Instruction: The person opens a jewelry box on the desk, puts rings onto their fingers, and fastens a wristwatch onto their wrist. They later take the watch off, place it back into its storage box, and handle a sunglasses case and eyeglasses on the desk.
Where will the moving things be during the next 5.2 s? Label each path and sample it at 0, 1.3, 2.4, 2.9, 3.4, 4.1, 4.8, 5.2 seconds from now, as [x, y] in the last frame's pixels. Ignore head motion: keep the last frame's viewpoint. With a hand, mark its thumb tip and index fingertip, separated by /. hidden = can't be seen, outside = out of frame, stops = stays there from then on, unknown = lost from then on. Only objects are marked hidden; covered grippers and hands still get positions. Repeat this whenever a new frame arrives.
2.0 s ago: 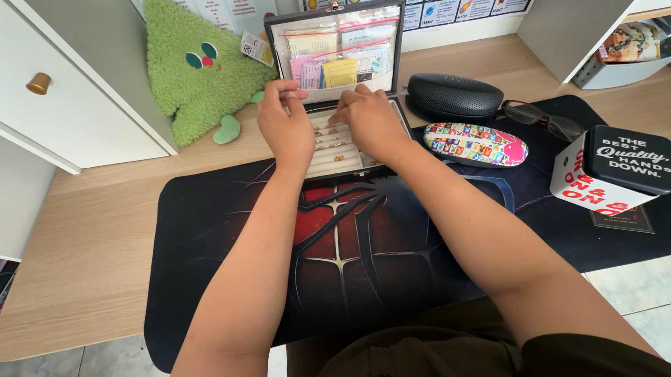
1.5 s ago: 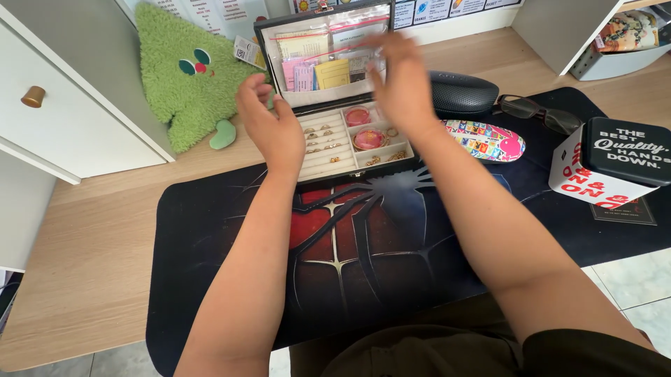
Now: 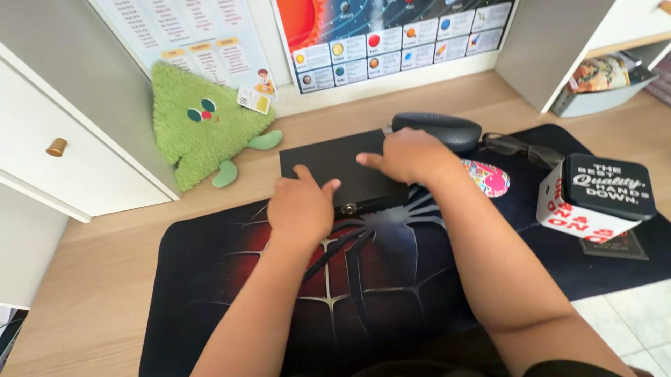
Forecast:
black jewelry box with hinged lid: [344, 176] [323, 131] stops
small gold ring: hidden hidden hidden [256, 154] [265, 145] [273, 147] [253, 152] [242, 160]
left hand: [336, 180]/[296, 172] [344, 152]/[319, 115] [367, 170]/[351, 123] [309, 142]/[307, 127] [313, 154]/[308, 160] [313, 153]/[311, 161] [300, 145]/[298, 145] [295, 135]/[289, 132]
right hand: [358, 156]/[391, 149] [385, 154]/[388, 146] [337, 156]/[322, 128] [336, 146]/[329, 136] [335, 159]/[330, 155] [338, 161]/[333, 160] [335, 166]/[330, 165] [313, 169]/[298, 135]

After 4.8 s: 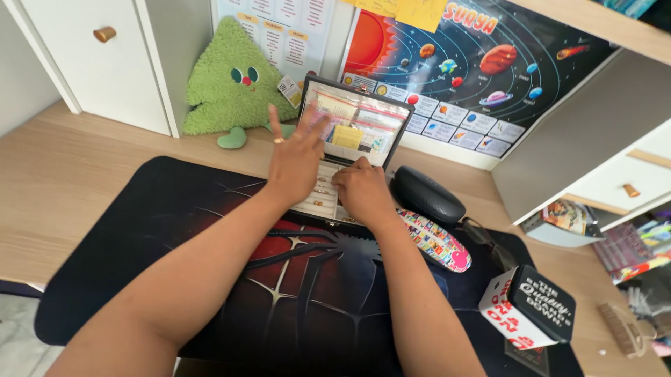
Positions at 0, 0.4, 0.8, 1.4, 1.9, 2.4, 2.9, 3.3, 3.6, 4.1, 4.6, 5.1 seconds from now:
black jewelry box with hinged lid: [344, 152] [344, 152] [344, 152] [344, 152] [344, 152] [348, 160] [341, 189] [340, 192] [339, 187] [347, 179] [346, 154] [344, 155]
small gold ring: [278, 140] [269, 143] [270, 141] [272, 138] [274, 135] hidden hidden hidden hidden hidden [280, 145] [322, 154]
left hand: [320, 155]/[318, 155] [324, 146]/[320, 141] [333, 137]/[334, 132] [341, 176]/[347, 170] [324, 134]/[317, 121] [309, 123]/[292, 104] [282, 103]/[288, 125] [319, 153]/[293, 160] [333, 186]/[296, 182] [330, 129]/[301, 101] [328, 139]/[306, 103] [303, 106]/[331, 92]
right hand: [340, 187]/[335, 184] [323, 180]/[326, 146] [284, 196]/[290, 144] [273, 204]/[274, 146] [369, 140]/[405, 111] [402, 139]/[430, 127] [417, 139]/[435, 142] [374, 166]/[396, 176] [358, 192]/[389, 194] [412, 140]/[432, 132] [369, 151]/[406, 129] [347, 146]/[334, 155]

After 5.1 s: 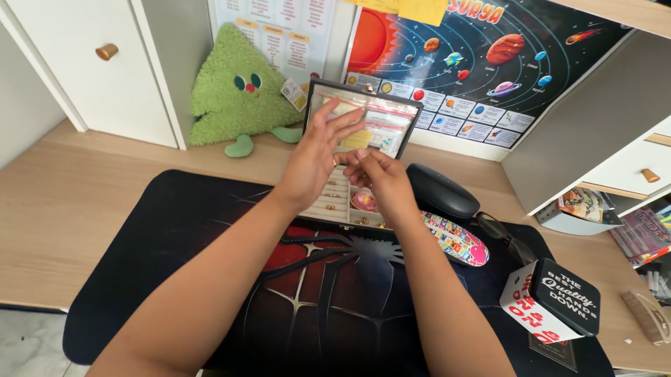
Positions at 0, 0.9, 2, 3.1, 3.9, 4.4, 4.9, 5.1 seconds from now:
small gold ring: [335, 161] [375, 161] hidden [360, 160] [337, 173] [335, 166] [330, 176] [331, 177]
left hand: [316, 115]/[342, 98] [310, 115]/[345, 115] [376, 171]/[389, 183] [355, 157]/[373, 163] [302, 122]/[310, 122] [299, 122]/[309, 123] [304, 126]/[312, 127] [307, 126]/[315, 127]
right hand: [361, 152]/[347, 161] [377, 169]/[379, 159] [443, 136]/[392, 110] [364, 162]/[366, 152] [343, 176]/[339, 168] [339, 168]/[342, 164] [336, 175]/[334, 171] [339, 176]/[336, 173]

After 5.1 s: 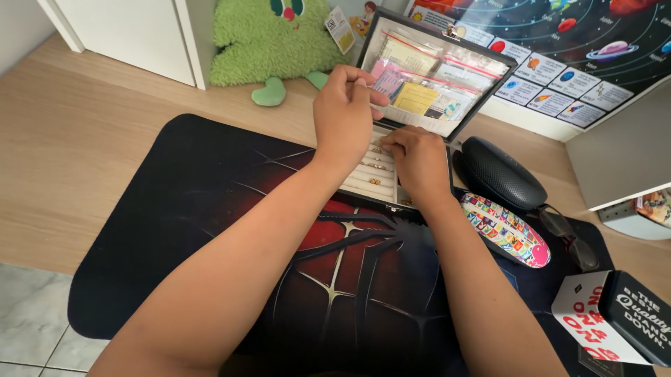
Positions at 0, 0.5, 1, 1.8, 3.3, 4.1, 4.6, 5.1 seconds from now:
black jewelry box with hinged lid: [412, 120] [412, 120] [413, 135] [398, 174] [482, 205] stops
black tin lid with white lettering: [640, 317] [640, 317] [640, 317] [640, 317] outside outside stops
left hand: [362, 78]/[372, 81] [349, 78]/[349, 71] [354, 71]/[343, 67] [403, 141]/[364, 130] [648, 331]/[669, 317] [636, 340]/[626, 318] [624, 333]/[628, 320] [615, 325]/[618, 319]
right hand: [388, 145]/[384, 141] [468, 124]/[480, 100] [534, 113]/[534, 100] [426, 157]/[462, 138] outside outside outside outside

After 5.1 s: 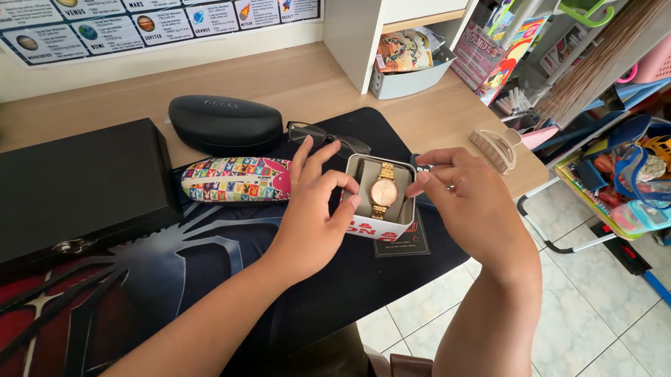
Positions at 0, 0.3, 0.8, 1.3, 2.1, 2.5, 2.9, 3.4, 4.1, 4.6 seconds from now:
gold wristwatch: [384, 193] [386, 190] [384, 170] [395, 170] [539, 112] [535, 115] [522, 116] [495, 113] [316, 160] [320, 152]
gray watch cushion: [384, 193] [383, 190] [380, 171] [373, 173] [390, 187] [377, 188] [378, 191] [386, 186] hidden hidden
left hand: [356, 201]/[353, 195] [358, 195]/[352, 193] [350, 179]/[348, 178] [354, 182]/[350, 180] [361, 195]/[354, 198] [351, 192]/[341, 197] [353, 194]/[343, 178] [374, 222]/[378, 197] [283, 162]/[289, 163] [300, 158]/[297, 150]
right hand: [423, 177]/[412, 189] [407, 179]/[414, 183] [372, 195]/[410, 170] [376, 183]/[390, 144] [511, 127]/[544, 85] [512, 127]/[542, 87] [501, 124]/[530, 83] [491, 120]/[509, 84] [318, 188]/[324, 122] [317, 171]/[344, 114]

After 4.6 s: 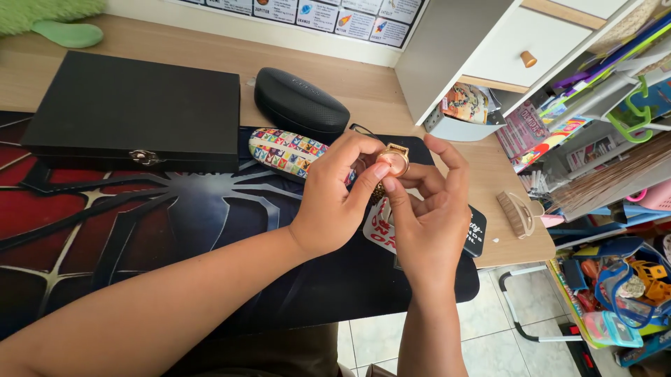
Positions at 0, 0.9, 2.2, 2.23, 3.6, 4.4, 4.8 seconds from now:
gold wristwatch: [391, 163] [345, 97] outside outside [115, 33] [25, 25] outside
black tin lid with white lettering: [472, 230] [472, 222] [398, 201] [394, 205] [404, 187] stops
left hand: [386, 162]/[383, 155] [344, 118]/[350, 91] outside outside [43, 12]/[131, 26] [100, 24]/outside [192, 16]/outside
right hand: [386, 179]/[429, 140] [450, 243]/[476, 202] [396, 225]/[406, 148] [388, 217]/[399, 141] [82, 39]/outside [30, 58]/outside [121, 21]/outside

